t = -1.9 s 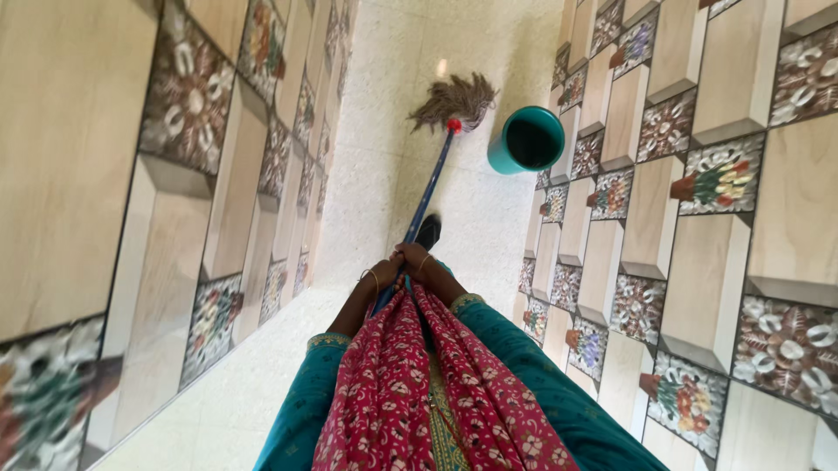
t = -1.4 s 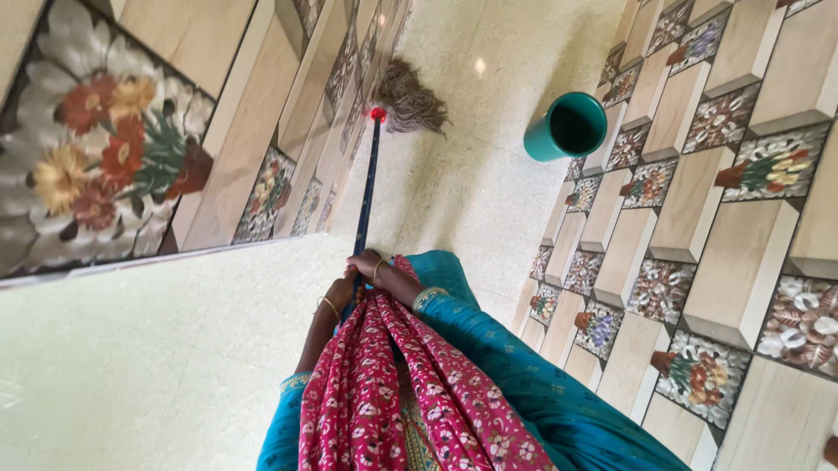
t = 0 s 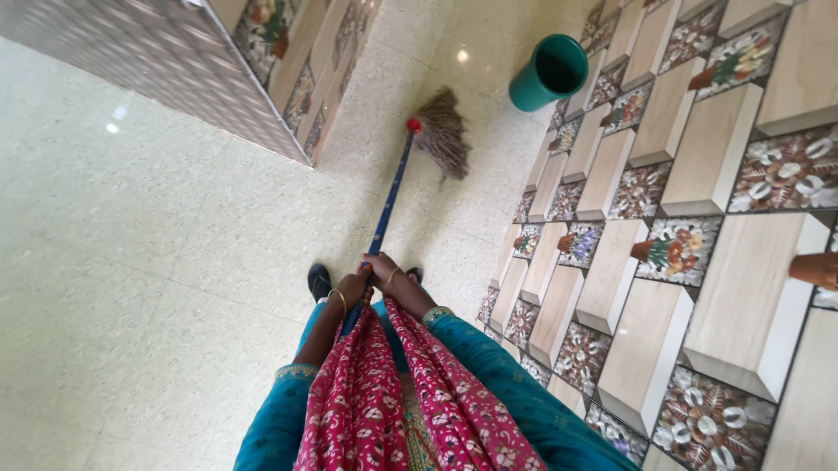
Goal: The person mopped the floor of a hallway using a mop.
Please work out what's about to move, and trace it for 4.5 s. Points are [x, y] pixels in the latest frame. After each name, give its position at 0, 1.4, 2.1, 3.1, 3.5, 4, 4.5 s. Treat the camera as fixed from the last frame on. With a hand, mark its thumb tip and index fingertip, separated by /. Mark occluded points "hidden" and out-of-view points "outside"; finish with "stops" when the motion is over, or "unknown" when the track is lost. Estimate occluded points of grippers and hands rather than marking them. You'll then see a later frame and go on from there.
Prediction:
string mop with blue handle: [401, 167] [434, 367] [207, 338] [326, 447] [287, 406] [77, 374] [85, 423]
left hand: [372, 263]/[372, 287] [368, 431]/[379, 422] [181, 450]/outside outside outside outside outside
right hand: [357, 249]/[355, 258] [366, 410]/[353, 420] [165, 437]/[167, 444] outside [218, 460]/outside outside outside

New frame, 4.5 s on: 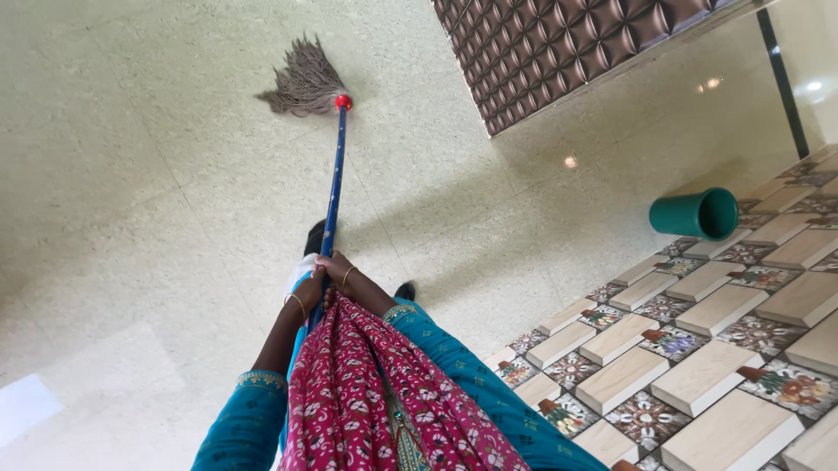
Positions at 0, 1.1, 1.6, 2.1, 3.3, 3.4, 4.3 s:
string mop with blue handle: [340, 152] [372, 312] [196, 425] [249, 356] [206, 220] [147, 242] [112, 224]
left hand: [323, 267]/[330, 288] [378, 395]/[381, 401] outside [320, 429]/[343, 438] [263, 318]/[280, 335] [227, 336]/[244, 348] [222, 302]/[245, 310]
right hand: [312, 254]/[313, 257] [357, 390]/[356, 409] outside [308, 433]/[314, 432] [249, 315]/[255, 322] [220, 336]/[230, 336] [203, 307]/[213, 303]

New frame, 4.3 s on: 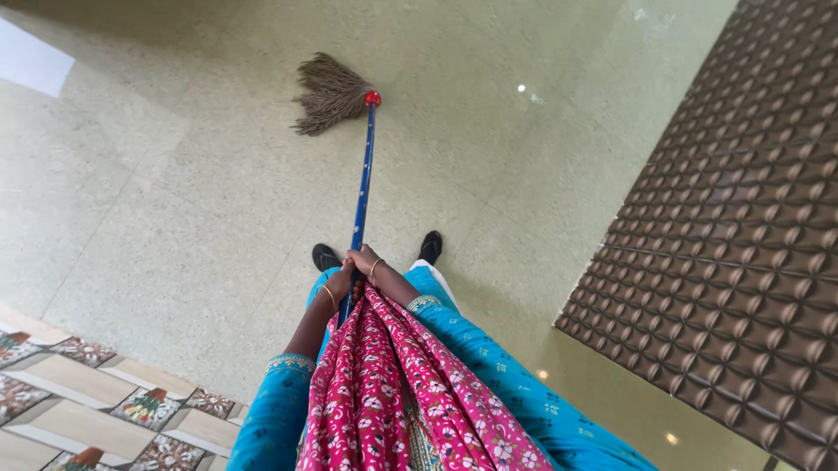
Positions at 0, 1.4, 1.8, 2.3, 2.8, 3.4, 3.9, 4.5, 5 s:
string mop with blue handle: [368, 149] [360, 115] [195, 217] [197, 144] [242, 97] [6, 172] [132, 335] [43, 237] [132, 197]
left hand: [351, 257]/[358, 279] [385, 232]/[400, 248] [303, 300]/[324, 302] [278, 231]/[297, 246] [298, 182]/[314, 188] [153, 194]/[177, 180] [235, 258]/[243, 232] [174, 195]/[192, 175] [242, 161]/[260, 145]
right hand: [340, 247]/[344, 250] [371, 226]/[381, 227] [286, 303]/[294, 290] [260, 231]/[268, 232] [274, 180]/[280, 195] [145, 204]/[158, 204] [237, 273]/[241, 260] [170, 205]/[181, 197] [243, 180]/[256, 176]

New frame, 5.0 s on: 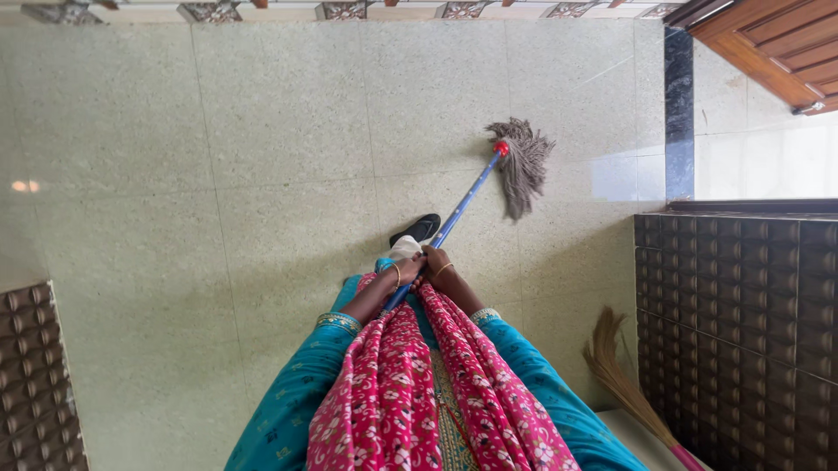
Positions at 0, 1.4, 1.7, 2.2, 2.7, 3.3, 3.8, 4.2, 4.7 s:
string mop with blue handle: [479, 182] [523, 270] [562, 313] [431, 329] [281, 406] [477, 374] [601, 403] [571, 321] [432, 221]
left hand: [431, 256]/[427, 277] [489, 353]/[493, 375] [516, 380]/[513, 401] [408, 440]/[414, 464] outside [455, 464]/outside [552, 448]/[545, 469] [524, 375]/[523, 392] [427, 325]/[438, 347]
right hand: [421, 243]/[415, 253] [486, 348]/[483, 348] [509, 371]/[506, 375] [398, 422]/[405, 419] outside [452, 459]/[452, 455] [543, 436]/[536, 441] [516, 362]/[509, 373] [417, 315]/[422, 315]

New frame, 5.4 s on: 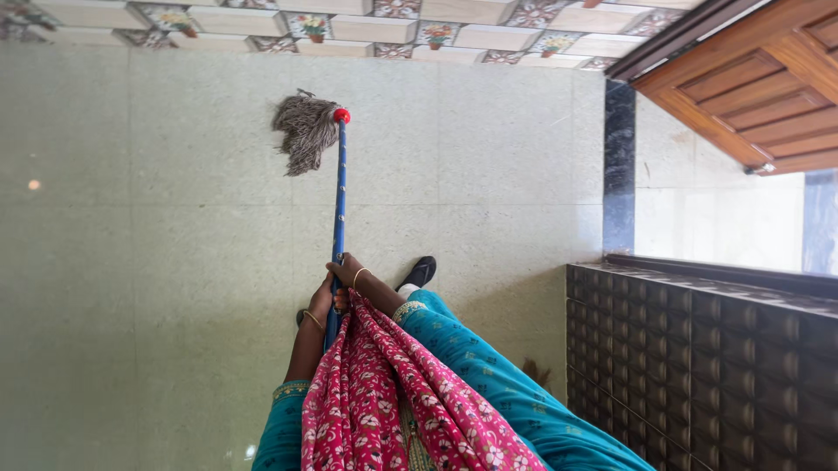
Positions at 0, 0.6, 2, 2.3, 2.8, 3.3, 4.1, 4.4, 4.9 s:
string mop with blue handle: [342, 165] [559, 175] [74, 261] [97, 291] [157, 143] [248, 136] [396, 311] [389, 237] [409, 52]
left hand: [332, 264]/[342, 285] [494, 230]/[491, 252] [188, 330]/[208, 326] [210, 313]/[228, 305] [246, 183]/[272, 180] [329, 175]/[355, 177] [487, 268]/[494, 247] [482, 211]/[495, 189] [483, 79]/[512, 71]
right hand: [320, 259]/[334, 257] [492, 224]/[488, 232] [185, 330]/[201, 311] [213, 323]/[222, 307] [257, 195]/[269, 193] [332, 188]/[342, 192] [487, 278]/[481, 269] [482, 221]/[475, 218] [473, 92]/[481, 96]

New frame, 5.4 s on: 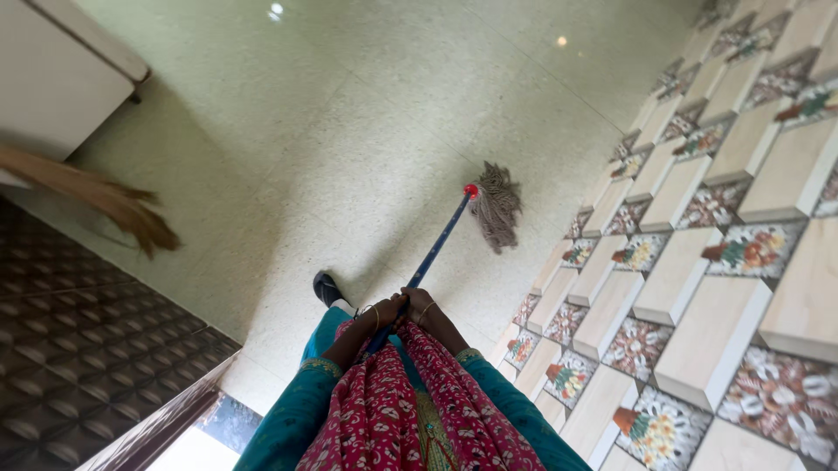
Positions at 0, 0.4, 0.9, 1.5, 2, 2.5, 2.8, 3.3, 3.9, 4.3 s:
string mop with blue handle: [452, 222] [273, 190] [223, 179] [435, 189] [478, 183] [419, 67] [394, 60] [487, 59] [558, 133] [520, 13]
left hand: [409, 292]/[405, 317] [270, 288]/[288, 308] [227, 278]/[244, 295] [369, 238]/[359, 264] [407, 222]/[394, 248] [381, 147]/[394, 170] [371, 141]/[386, 160] [441, 120]/[447, 142] [498, 155]/[488, 169] [464, 61]/[464, 69]
right hand: [397, 282]/[389, 293] [259, 283]/[260, 290] [219, 276]/[232, 282] [366, 234]/[362, 241] [404, 220]/[402, 226] [372, 145]/[379, 150] [359, 141]/[370, 143] [434, 120]/[436, 126] [494, 146]/[485, 148] [453, 63]/[447, 66]

